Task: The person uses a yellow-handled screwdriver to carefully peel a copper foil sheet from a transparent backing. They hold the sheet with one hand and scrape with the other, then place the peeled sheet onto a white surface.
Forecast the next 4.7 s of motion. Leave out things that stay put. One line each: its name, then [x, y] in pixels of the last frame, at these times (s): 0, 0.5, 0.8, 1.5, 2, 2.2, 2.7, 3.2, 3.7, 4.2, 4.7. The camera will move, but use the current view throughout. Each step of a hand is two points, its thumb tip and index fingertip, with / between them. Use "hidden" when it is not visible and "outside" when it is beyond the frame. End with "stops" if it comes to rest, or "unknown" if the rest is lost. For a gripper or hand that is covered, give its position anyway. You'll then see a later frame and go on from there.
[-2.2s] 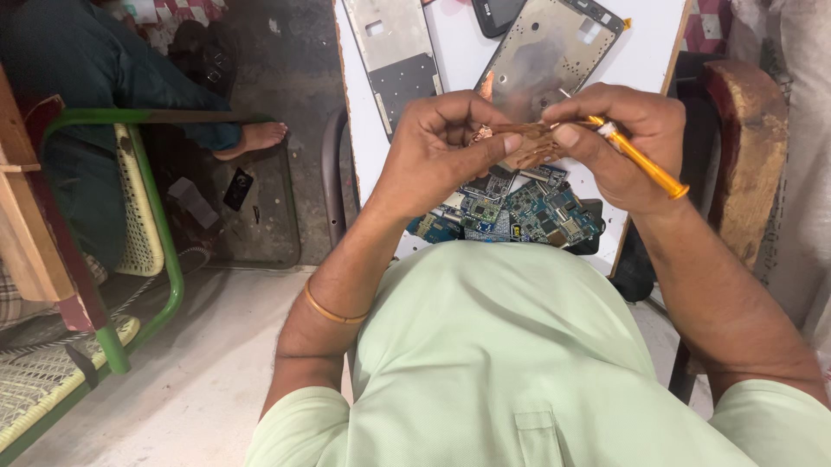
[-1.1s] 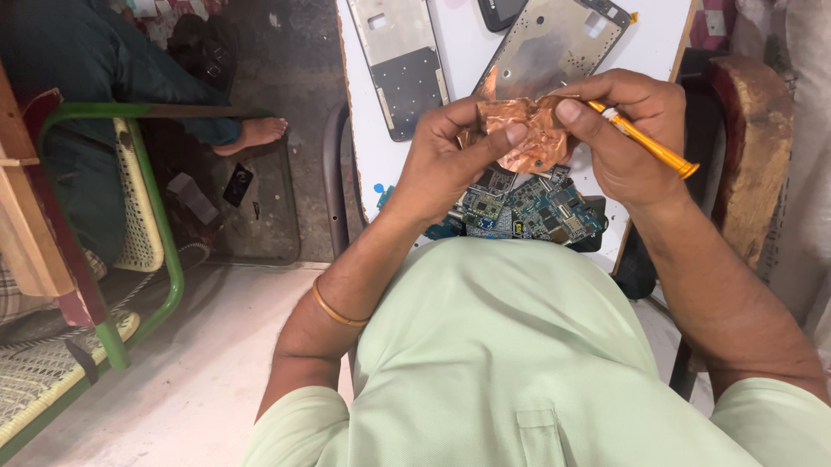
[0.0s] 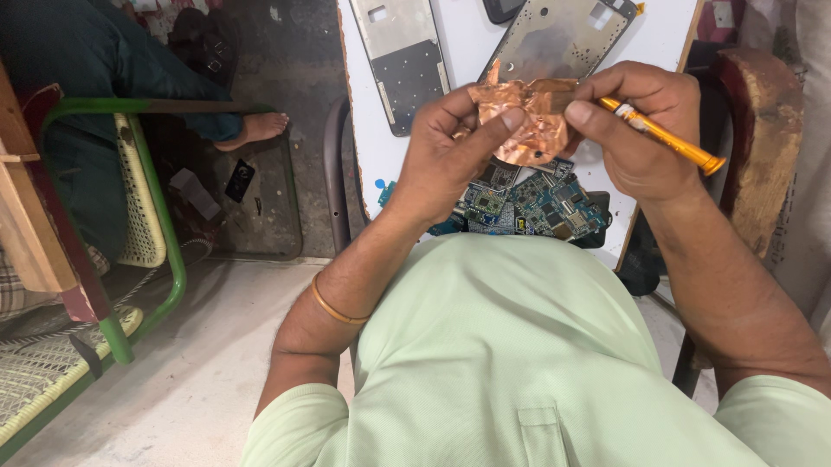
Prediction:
copper foil sheet: [526, 121] [517, 127] [517, 129] [518, 133] [523, 130] [523, 134] [516, 129] [510, 122] [543, 144] [525, 144] [523, 134]
yellow-handled screwdriver: [663, 136] [659, 146] [628, 162] [605, 186] [675, 137] [656, 147] [667, 135] [654, 136] [670, 145] [660, 164] [597, 190]
left hand: [512, 116]/[521, 107] [519, 122]/[535, 124] [521, 126]/[538, 125] [543, 136]/[543, 140] [523, 129]/[537, 138] [527, 137]/[534, 155] [515, 128]/[532, 125] [512, 121]/[529, 126] [528, 187]/[535, 109] [502, 121]/[512, 118] [518, 141]/[528, 130]
right hand: [579, 109]/[576, 114] [587, 107]/[591, 99] [561, 113]/[560, 94] [563, 122]/[571, 114] [604, 101]/[592, 94] [575, 119]/[578, 115] [586, 103]/[574, 108] [566, 125]/[561, 104] [577, 138]/[581, 139] [560, 147]/[583, 105] [538, 130]/[549, 118]

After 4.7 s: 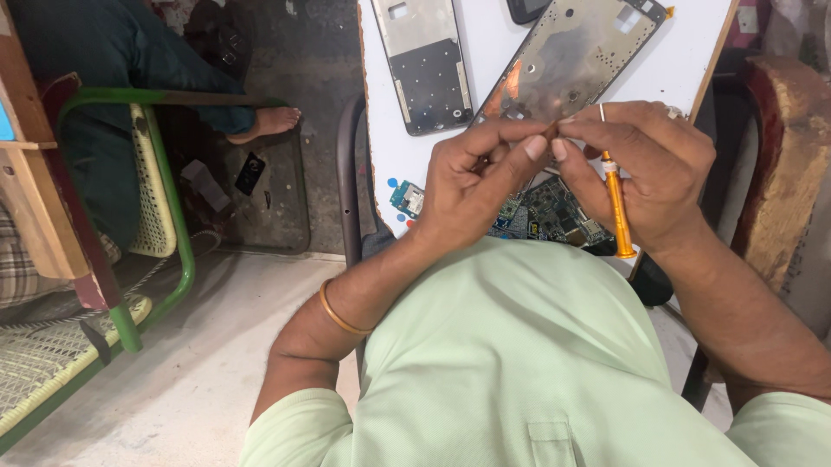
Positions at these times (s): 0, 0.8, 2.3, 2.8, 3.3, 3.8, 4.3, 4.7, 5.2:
copper foil sheet: [540, 140] [546, 164] [611, 101] [585, 106] [568, 117] [561, 125] [555, 131] [559, 135] [560, 150]
yellow-handled screwdriver: [615, 201] [684, 164] [747, 132] [709, 146] [695, 142] [688, 152] [677, 156] stops
left hand: [534, 147]/[546, 136] [521, 142]/[537, 135] outside [567, 129]/[555, 54] [547, 135]/[537, 77] [542, 150]/[538, 93] [535, 133]/[539, 100] [544, 143]/[550, 114] [536, 140]/[547, 121]
right hand: [557, 137]/[568, 125] [612, 110]/[610, 105] [670, 85]/[672, 80] [651, 95]/[634, 95] [609, 101]/[598, 116] [597, 125]/[596, 124] [588, 129]/[586, 124] stops

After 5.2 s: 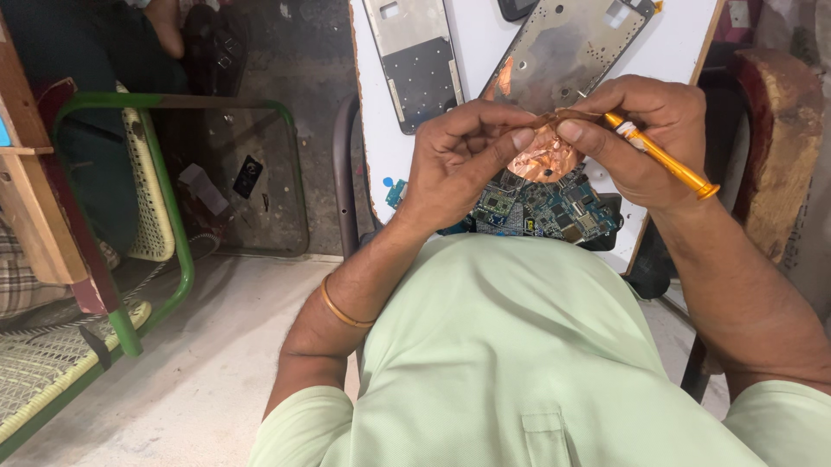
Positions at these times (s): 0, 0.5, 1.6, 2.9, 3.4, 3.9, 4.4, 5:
copper foil sheet: [545, 148] [546, 152] [536, 164] [546, 152] [541, 150] [541, 150] [545, 156] [520, 148]
yellow-handled screwdriver: [660, 154] [666, 157] [653, 184] [658, 181] [644, 192] [658, 186] [653, 179] [654, 178]
left hand: [520, 139]/[531, 120] [515, 143]/[534, 127] [499, 186]/[520, 118] [526, 156]/[542, 136] [523, 156]/[541, 134] [524, 148]/[545, 132] [537, 161]/[548, 134] [536, 166]/[536, 133]
right hand: [570, 129]/[572, 123] [576, 130]/[578, 120] [566, 142]/[573, 126] [566, 163]/[572, 131] [557, 153]/[568, 133] [565, 151]/[576, 132] stops

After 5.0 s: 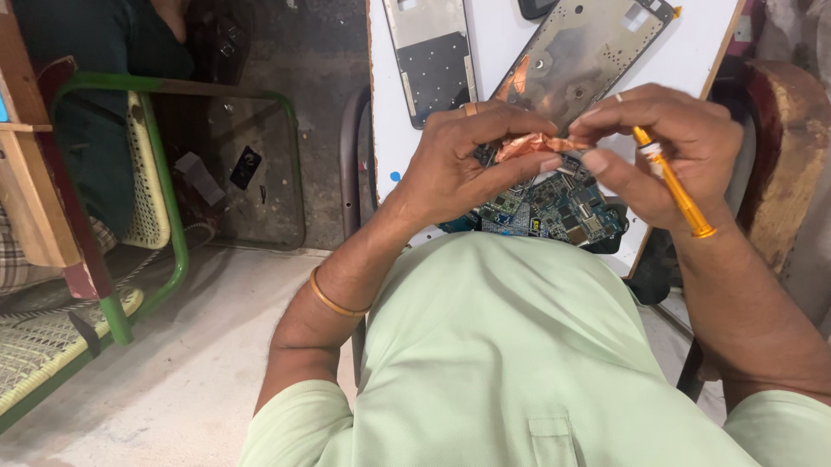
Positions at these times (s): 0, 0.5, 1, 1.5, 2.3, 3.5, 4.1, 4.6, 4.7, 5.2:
copper foil sheet: [535, 145] [536, 162] [549, 155] [546, 159] [546, 175] [538, 145] [533, 148] [551, 150] [554, 148] [547, 170]
yellow-handled screwdriver: [671, 180] [660, 197] [663, 188] [661, 190] [654, 196] [620, 185] [626, 175] [625, 181] [636, 180] [647, 188]
left hand: [550, 164]/[551, 130] [551, 177]/[546, 161] [533, 172]/[540, 137] [517, 152]/[531, 145] [534, 159]/[537, 157] [525, 136]/[525, 120] [526, 132]/[526, 121] [538, 141]/[545, 126] [539, 145]/[551, 130] [537, 153]/[563, 121]
right hand: [586, 150]/[591, 119] [572, 156]/[572, 144] [585, 142]/[586, 134] [580, 147]/[581, 140] [570, 158]/[575, 154] [547, 140]/[553, 134] [554, 140]/[559, 121] [568, 128]/[576, 134] [571, 130]/[574, 136] [573, 149]/[570, 154]

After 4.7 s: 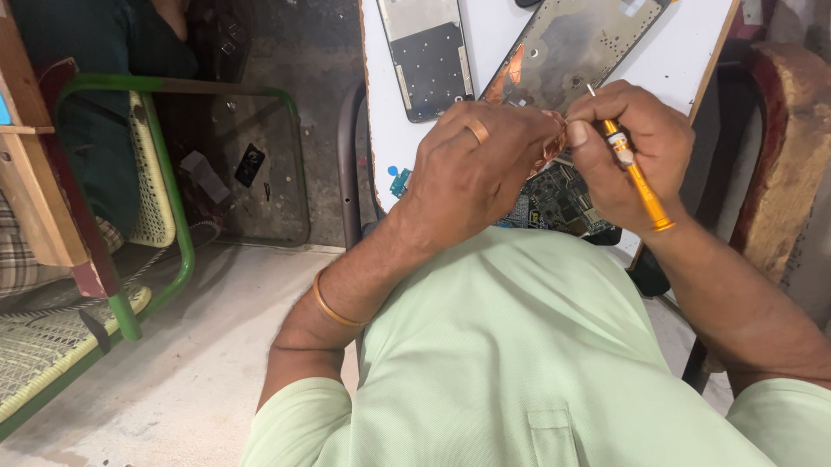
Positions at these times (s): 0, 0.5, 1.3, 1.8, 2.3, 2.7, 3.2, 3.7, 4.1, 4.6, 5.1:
copper foil sheet: [553, 141] [546, 164] [536, 169] [526, 137] [531, 138] [533, 157] [532, 169] [537, 158] [560, 126] [553, 140] [544, 140]
yellow-handled screwdriver: [636, 174] [647, 182] [630, 183] [639, 178] [635, 176] [635, 203] [615, 228] [641, 199] [678, 148] [669, 154] [653, 158]
left hand: [537, 138]/[548, 123] [535, 147]/[559, 113] [545, 143]/[552, 121] [507, 110]/[518, 96] [512, 100]/[534, 102] [524, 123]/[542, 114] [527, 133]/[542, 122] [527, 123]/[553, 137] [515, 122]/[540, 113] [529, 134]/[535, 145] [537, 130]/[531, 88]
right hand: [570, 123]/[574, 129] [573, 143]/[570, 148] [550, 155]/[553, 156] [557, 150]/[555, 164] [558, 146]/[569, 114] [553, 164]/[553, 154] [549, 174]/[549, 177] [553, 164]/[569, 140] [593, 114]/[594, 130] [585, 119]/[580, 132] [561, 131]/[567, 130]

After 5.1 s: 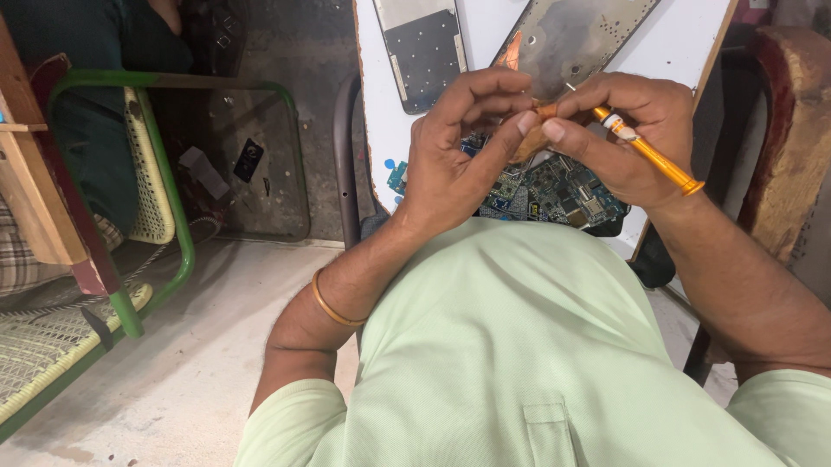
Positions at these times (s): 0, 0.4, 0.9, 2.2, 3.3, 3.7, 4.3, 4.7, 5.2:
copper foil sheet: [535, 132] [532, 141] [545, 128] [531, 116] [553, 141] [540, 198] [492, 267] [497, 286] [481, 134]
yellow-handled screwdriver: [647, 149] [635, 166] [648, 177] [646, 156] [650, 134] [651, 176] [625, 288] [606, 329] [628, 226]
left hand: [526, 122]/[519, 79] [522, 129]/[529, 122] [535, 142]/[540, 112] [487, 111]/[492, 88] [521, 138]/[524, 140] [526, 188]/[516, 197] [490, 268]/[453, 257] [484, 291]/[455, 266] [452, 142]/[466, 157]
right hand: [553, 122]/[558, 121] [548, 135]/[559, 129] [552, 138]/[567, 120] [559, 132]/[563, 132] [568, 114]/[562, 118] [549, 182]/[554, 194] [518, 265]/[535, 252] [515, 287]/[514, 272] [548, 183]/[543, 178]

